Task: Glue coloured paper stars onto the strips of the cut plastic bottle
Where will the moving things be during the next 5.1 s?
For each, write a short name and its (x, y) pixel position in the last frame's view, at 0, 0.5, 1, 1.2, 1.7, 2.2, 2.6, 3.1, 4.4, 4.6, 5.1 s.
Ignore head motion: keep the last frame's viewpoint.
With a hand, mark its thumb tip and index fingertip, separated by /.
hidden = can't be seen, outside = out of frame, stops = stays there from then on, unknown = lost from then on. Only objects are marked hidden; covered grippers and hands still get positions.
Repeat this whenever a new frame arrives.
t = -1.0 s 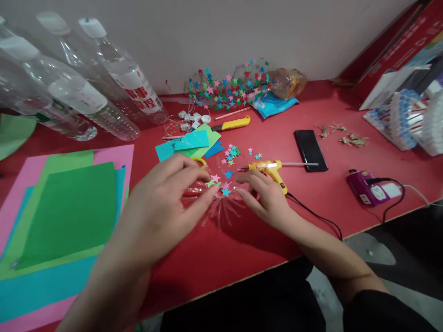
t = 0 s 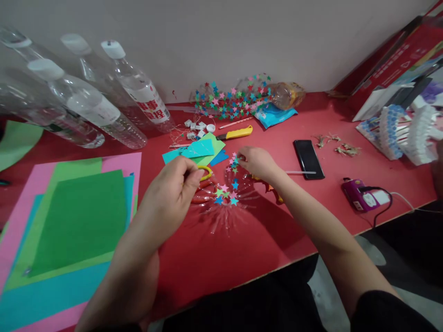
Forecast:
yellow hot glue gun: (274, 187) (274, 187) (274, 187) (274, 187) (274, 187) (278, 170) (268, 148) (260, 173) stops
small teal paper star: hidden hidden (242, 153) (237, 167) (232, 170) (228, 168) (211, 160) (216, 161) stops
left hand: (199, 172)/(196, 181) (198, 174)/(196, 185) (220, 177)/(220, 177) (234, 175)/(232, 174) (229, 170)/(228, 174) (226, 169)/(224, 173) (210, 161)/(209, 163) (213, 163)/(214, 165) (215, 163)/(217, 166) stops
right hand: (243, 160)/(240, 161) (238, 161)/(234, 162) (244, 151)/(241, 147) (243, 165)/(240, 159) (272, 171)/(278, 175) (276, 176)/(277, 176) (255, 161)/(255, 164) (253, 179)/(249, 179) (254, 178)/(250, 178) (254, 178)/(252, 180) (251, 179)/(247, 176)

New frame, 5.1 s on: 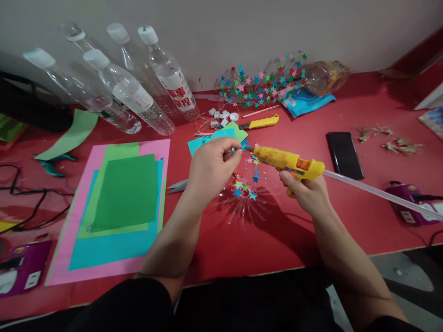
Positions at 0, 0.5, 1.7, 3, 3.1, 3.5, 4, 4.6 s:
yellow hot glue gun: (292, 164) (298, 162) hidden (294, 176) stops
small teal paper star: (242, 149) (243, 150) (258, 183) (249, 210) (248, 212) (247, 212) hidden hidden
left hand: (240, 152)/(243, 156) (241, 152)/(240, 154) (259, 185)/(255, 189) (243, 206)/(245, 204) (241, 206)/(243, 204) (240, 210)/(245, 208) (239, 212)/(248, 209) (242, 212)/(247, 212)
right hand: (276, 172)/(271, 169) (291, 174)/(289, 169) (267, 189)/(263, 190) (255, 212)/(252, 214) stops

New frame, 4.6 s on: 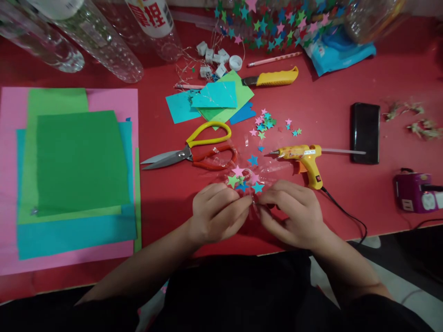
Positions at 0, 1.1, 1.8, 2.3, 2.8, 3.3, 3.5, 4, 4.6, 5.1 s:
cut clear plastic bottle top with star-decorated strips: (246, 181) (245, 181) (249, 183) (252, 184) (254, 188) (261, 192) (269, 198) (272, 204) (255, 205) (250, 210)
left hand: (245, 201)/(253, 202) (243, 202)/(251, 204) (251, 205)/(255, 208) (252, 201)/(253, 204) (253, 199)/(252, 202) (258, 196)/(257, 201) (260, 197)/(257, 201) (258, 201)/(253, 204) (241, 205)/(234, 200) (231, 212)/(232, 203)
right hand: (262, 207)/(258, 208) (256, 208)/(253, 202) (261, 203)/(260, 209) (264, 203)/(256, 202) (268, 196)/(259, 193) (275, 198)/(266, 195) (289, 195)/(278, 193) (291, 194)/(278, 190) (275, 200)/(267, 198) (274, 187)/(277, 193)

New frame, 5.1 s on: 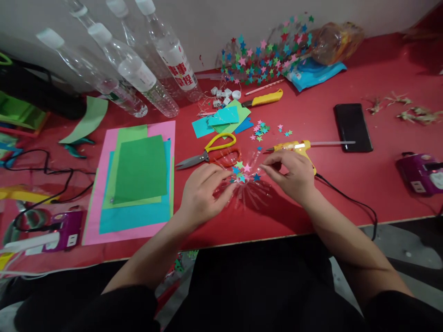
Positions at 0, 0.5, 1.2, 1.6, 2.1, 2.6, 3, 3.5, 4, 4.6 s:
cut clear plastic bottle top with star-decorated strips: (244, 177) (241, 178) (240, 177) (239, 172) (242, 170) (241, 169) (240, 169) (239, 169) (240, 170) (243, 169)
left hand: (234, 183)/(233, 177) (227, 178)/(233, 178) (231, 167)/(236, 156) (233, 170)/(241, 163) (232, 168)/(241, 165) (222, 164)/(232, 164) (223, 165)/(236, 164) (224, 166)/(238, 165) (216, 162)/(220, 158) (232, 174)/(231, 149)
right hand: (261, 163)/(265, 168) (255, 178)/(267, 183) (254, 176)/(245, 172) (254, 164)/(242, 159) (261, 169)/(251, 165) (261, 174)/(251, 173) (260, 173)/(252, 173) (260, 171)/(250, 170) (272, 156)/(261, 153) (273, 173)/(265, 174)

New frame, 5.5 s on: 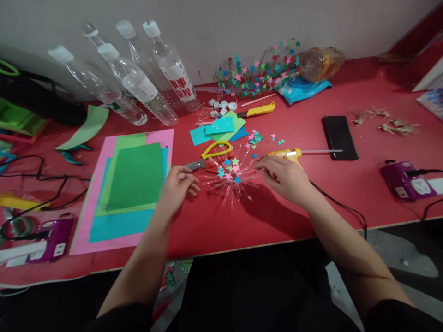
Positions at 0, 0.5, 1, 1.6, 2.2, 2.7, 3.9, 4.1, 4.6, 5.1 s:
cut clear plastic bottle top with star-decorated strips: (230, 176) (227, 176) (229, 176) (232, 174) (237, 156) (231, 115) (237, 126) (236, 122) stops
left hand: (195, 176)/(190, 172) (202, 165)/(202, 164) (216, 181)/(216, 176) (226, 183)/(225, 175) (243, 170)/(236, 156) (239, 130)/(226, 121) (241, 140)/(231, 136) (244, 138)/(235, 128) (245, 137)/(236, 121) (246, 139)/(238, 123)
right hand: (266, 170)/(254, 171) (260, 175)/(253, 176) (250, 182)/(247, 182) (244, 181)/(239, 183) (250, 171)/(244, 171) (275, 107)/(268, 111) (265, 120)/(256, 127) (263, 123)/(254, 126) (257, 130)/(248, 113) (253, 127)/(249, 138)

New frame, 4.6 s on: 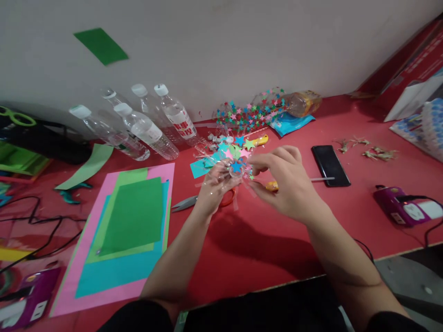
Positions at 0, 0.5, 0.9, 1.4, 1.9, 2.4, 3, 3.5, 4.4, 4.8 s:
left hand: (243, 178)/(234, 161) (244, 179)/(236, 163) (243, 179)/(235, 166) (237, 177)/(227, 168) stops
right hand: (254, 178)/(245, 167) (251, 174)/(247, 183) (250, 172)/(249, 183) (257, 176)/(254, 167) (255, 176)/(248, 165) (254, 179)/(252, 181) (250, 182)/(243, 180) (254, 178)/(251, 184) (262, 181)/(253, 178) (256, 181)/(254, 177)

